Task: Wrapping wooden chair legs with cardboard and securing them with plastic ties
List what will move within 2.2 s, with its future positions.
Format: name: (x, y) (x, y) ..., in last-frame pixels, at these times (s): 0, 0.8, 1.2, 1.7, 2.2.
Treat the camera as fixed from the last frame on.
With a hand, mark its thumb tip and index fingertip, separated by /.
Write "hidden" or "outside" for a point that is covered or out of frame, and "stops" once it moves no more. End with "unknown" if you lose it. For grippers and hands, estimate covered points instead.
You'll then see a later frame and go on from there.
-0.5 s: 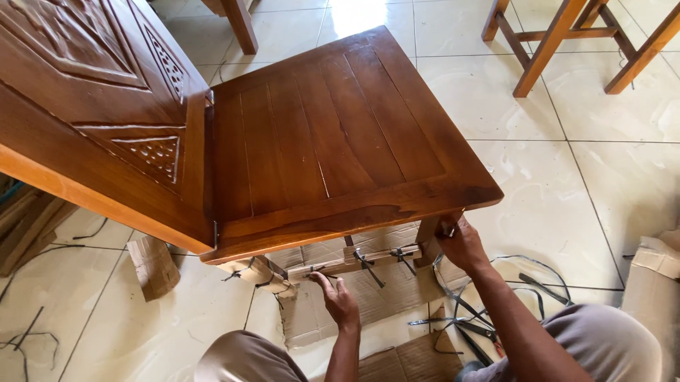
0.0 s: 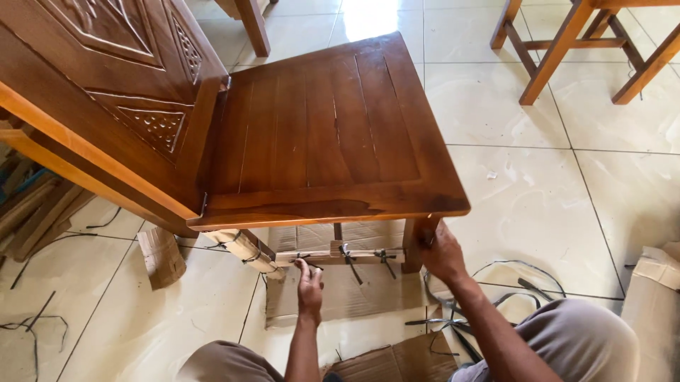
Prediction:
carved wooden chair: (266, 143) (273, 134) (274, 133) (268, 134) (272, 129)
left hand: (317, 271)/(299, 257) (274, 226)/(267, 229) (267, 213)/(260, 221) (297, 214)/(271, 227) (285, 214)/(268, 205)
right hand: (416, 248)/(420, 227) (455, 227)/(442, 209) (443, 221)/(426, 211) (433, 220)/(439, 202) (425, 238)/(423, 226)

